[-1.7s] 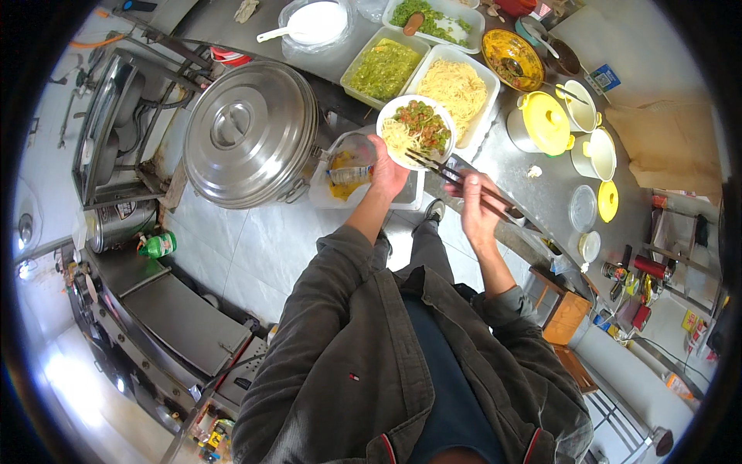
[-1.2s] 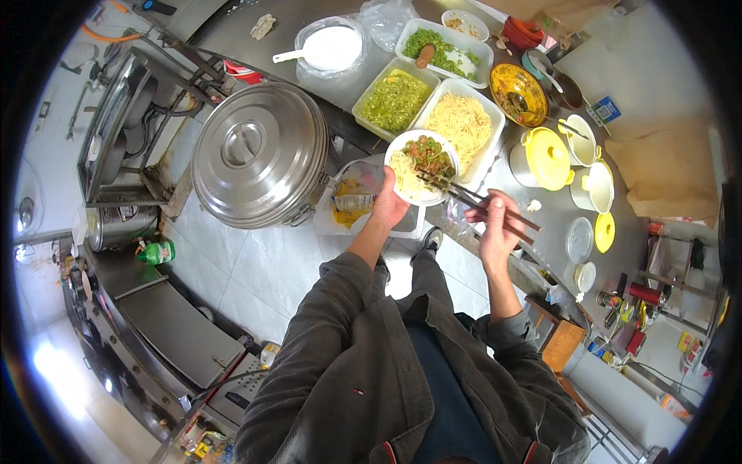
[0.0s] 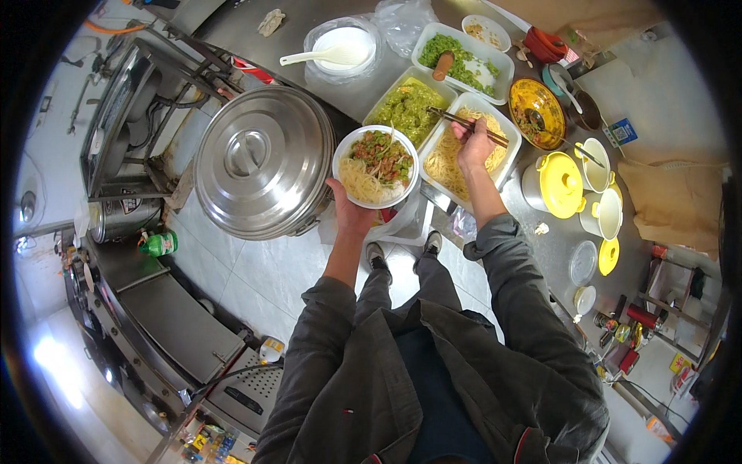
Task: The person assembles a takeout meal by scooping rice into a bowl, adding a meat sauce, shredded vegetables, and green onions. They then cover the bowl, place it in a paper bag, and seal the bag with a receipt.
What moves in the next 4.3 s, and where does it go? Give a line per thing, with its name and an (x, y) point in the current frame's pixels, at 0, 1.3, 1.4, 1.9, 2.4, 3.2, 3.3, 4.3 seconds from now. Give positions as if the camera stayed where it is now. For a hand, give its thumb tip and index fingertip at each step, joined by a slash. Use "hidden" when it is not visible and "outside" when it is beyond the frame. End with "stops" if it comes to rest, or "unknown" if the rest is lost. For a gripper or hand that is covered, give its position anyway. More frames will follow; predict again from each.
pair of dark chopsticks: (468, 126) (474, 125) (478, 128) (461, 129) (465, 128) (451, 163) (454, 158) (456, 165)
right hand: (482, 118)/(471, 119) (498, 121)/(483, 122) (495, 120)/(481, 123) (469, 118)/(456, 120) (484, 125)/(467, 123) (464, 142)/(452, 151) (467, 138)/(455, 145) (471, 147)/(460, 151)

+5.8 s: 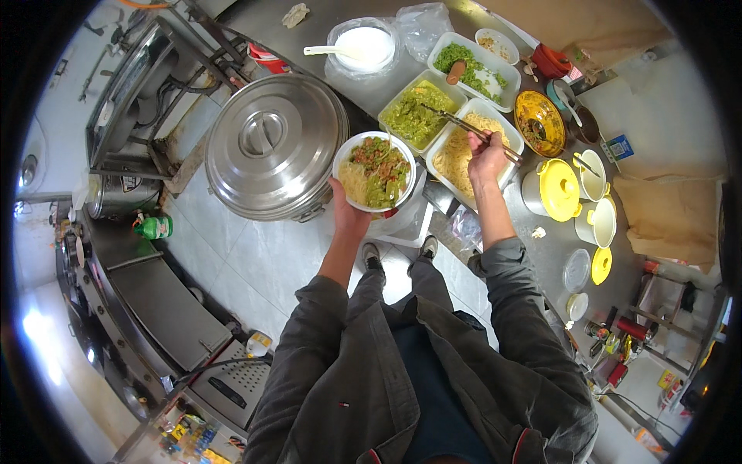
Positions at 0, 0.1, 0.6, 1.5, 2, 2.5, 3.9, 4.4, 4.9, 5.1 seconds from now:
white takeout bowl of food: (374, 172) (379, 164) (383, 155) (381, 172) (452, 214) (454, 194) (526, 268) (554, 264) stops
pair of dark chopsticks: (473, 131) (478, 127) (452, 177) (498, 194) (507, 190) (528, 199) (500, 189) stops
clear round plastic lid: (576, 270) (576, 270) (576, 270) (576, 270) (576, 270) (576, 270) (576, 270) (576, 270) (588, 263) (590, 284)
left hand: (329, 178)/(358, 161) (336, 169)/(363, 153) (339, 157)/(371, 143) (334, 169)/(368, 155) (388, 188)/(422, 185) (399, 179)/(424, 173) (501, 240)/(503, 247) (523, 241)/(520, 246) (509, 266)/(508, 268) (511, 268)/(511, 267)
right hand: (500, 133)/(488, 131) (509, 131)/(496, 129) (475, 160)/(462, 162) (521, 193)/(510, 192) (521, 190)/(515, 192) (540, 208)/(533, 199) (550, 281)/(532, 269) (565, 270)/(561, 266) (587, 284)/(590, 282) (597, 309)/(595, 307)

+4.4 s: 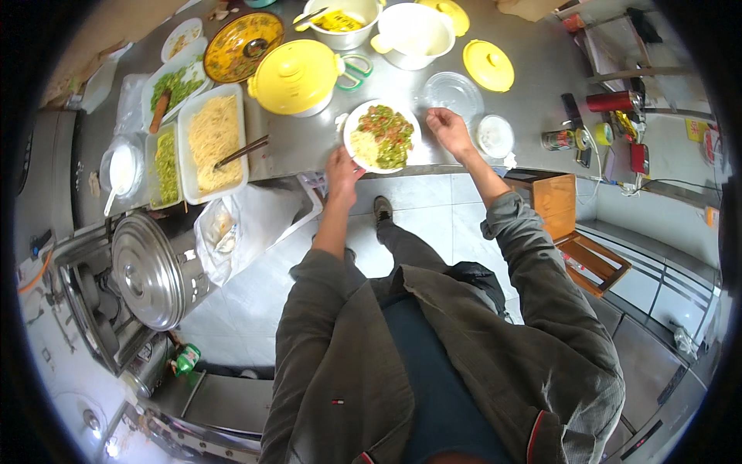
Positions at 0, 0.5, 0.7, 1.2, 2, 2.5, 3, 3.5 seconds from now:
clear round plastic lid: (452, 99) (446, 85) (467, 106) (371, 166) (380, 135) (382, 136) (385, 141) (378, 132)
left hand: (339, 146)/(351, 148) (352, 178)/(359, 178) (348, 183)/(355, 178) (344, 185)/(341, 176) (348, 149)/(345, 143) (342, 143)/(342, 138) (383, 149)/(355, 128) (361, 139)/(345, 127)
right hand: (432, 116)/(426, 115) (470, 107)/(470, 101) (505, 126)/(502, 124) (404, 151)/(403, 147) (405, 106)/(403, 103) (410, 119)/(408, 119) (358, 120)/(347, 114) (403, 127)/(408, 123)

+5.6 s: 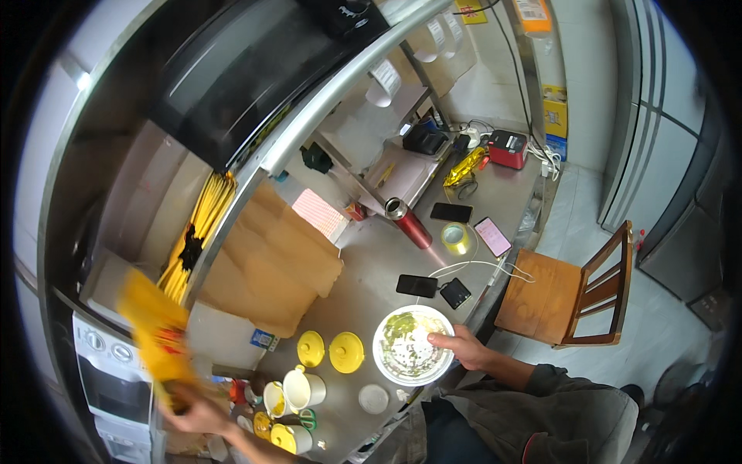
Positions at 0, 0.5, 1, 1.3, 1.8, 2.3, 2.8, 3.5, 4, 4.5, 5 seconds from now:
white takeout bowl of food: (414, 346) (331, 446) (312, 439) (304, 449) (305, 457) (325, 437) (299, 445) stops
clear round plastic lid: (414, 345) (317, 446) (298, 446) (292, 454) (295, 460) (321, 438) (298, 445) stops
yellow takeout bag with black handles: (160, 336) (362, 409) (387, 436) (351, 442) (346, 414) (366, 413) (373, 414) (352, 419) (351, 414) (351, 412) (345, 418)
small round lidded white container: (373, 399) (373, 399) (373, 399) (373, 399) (373, 399) (373, 399) (373, 399) (373, 399) (373, 399) (370, 400) (315, 433)
left hand: (164, 368)/(149, 366) (361, 447)/(367, 434) (326, 438)/(331, 442) (313, 423)/(321, 425) (328, 456)/(316, 447) (371, 440)/(391, 438) (335, 417)/(323, 413) (313, 429)/(315, 431) (313, 425)/(315, 428) (315, 425)/(304, 422) (315, 432)/(313, 432)
right hand: (432, 338)/(423, 337) (369, 423)/(368, 427) (351, 413)/(354, 406) (342, 428)/(346, 420) (348, 423)/(346, 420) (355, 413)/(360, 411) (374, 432)/(381, 432) (345, 418)/(352, 411) (339, 413)/(347, 411) (382, 409)/(360, 387) (334, 437)/(309, 421)

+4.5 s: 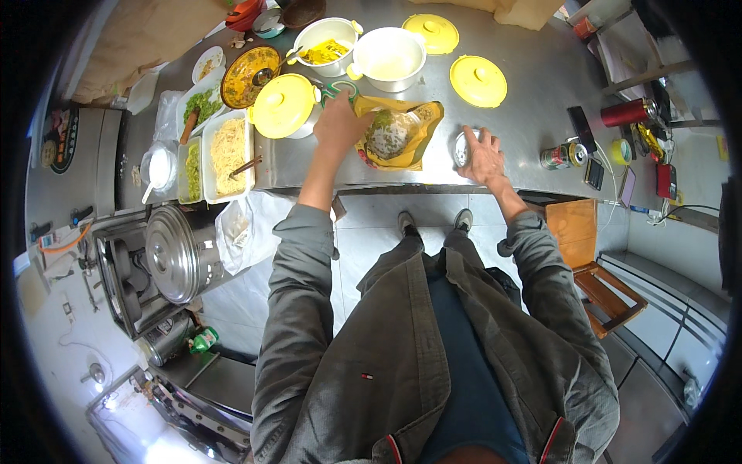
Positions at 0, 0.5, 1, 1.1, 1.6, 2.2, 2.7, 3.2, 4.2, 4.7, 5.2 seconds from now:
yellow takeout bag with black handles: (397, 132) (383, 135) (385, 135) (386, 134) (383, 132) (393, 136) (396, 135) (474, 131) (480, 133) stops
small round lidded white container: (470, 152) (406, 135) (378, 132) (379, 131) (383, 126) (390, 131) (390, 131) (477, 127) stops
left hand: (369, 116)/(348, 98) (363, 126)/(350, 122) (356, 138)/(349, 133) (356, 147)/(344, 138) (370, 162)/(362, 146) (365, 150)/(345, 146) (371, 105)/(363, 113) (436, 103)/(427, 110) (402, 180)/(379, 180) (393, 274)/(376, 276) (454, 112)/(426, 95)
right hand: (463, 171)/(466, 125) (420, 163)/(399, 108) (378, 159)/(380, 116) (374, 156)/(380, 111) (369, 145)/(381, 120) (432, 124)/(439, 122) (442, 123)/(443, 124) (511, 119)/(510, 118) (638, 77)/(635, 73) (617, 64)/(616, 59) (678, 158)/(680, 156)

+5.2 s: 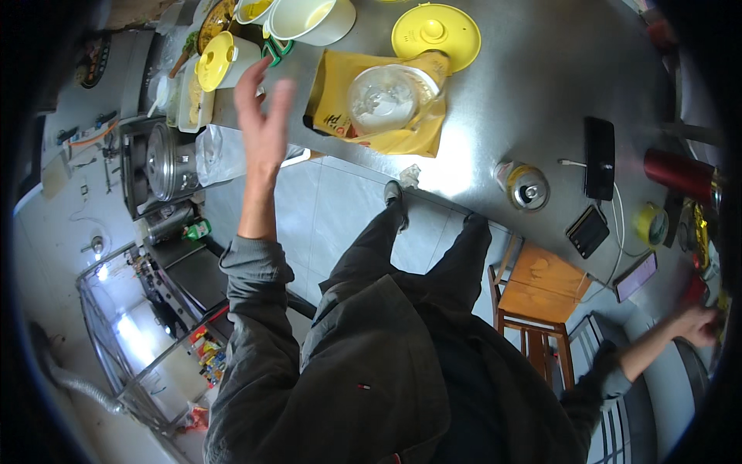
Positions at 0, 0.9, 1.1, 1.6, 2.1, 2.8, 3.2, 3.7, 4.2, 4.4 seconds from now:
yellow takeout bag with black handles: (378, 103) (392, 95) (398, 88) (378, 91) (385, 87) (386, 91) (382, 93) (322, 109) (355, 128) (367, 124)
yellow wrapped utensil packet: hidden hidden hidden (392, 91) (365, 84) (392, 100) hidden hidden hidden hidden
left hand: (287, 83)/(265, 63) (371, 50)/(364, 48) (330, 64)/(328, 73) (358, 114)/(371, 136) (362, 118)/(360, 134) (380, 96)/(376, 101) (420, 100)/(400, 88) (340, 61)/(352, 74) (357, 85)/(355, 90) (337, 88)/(331, 81)

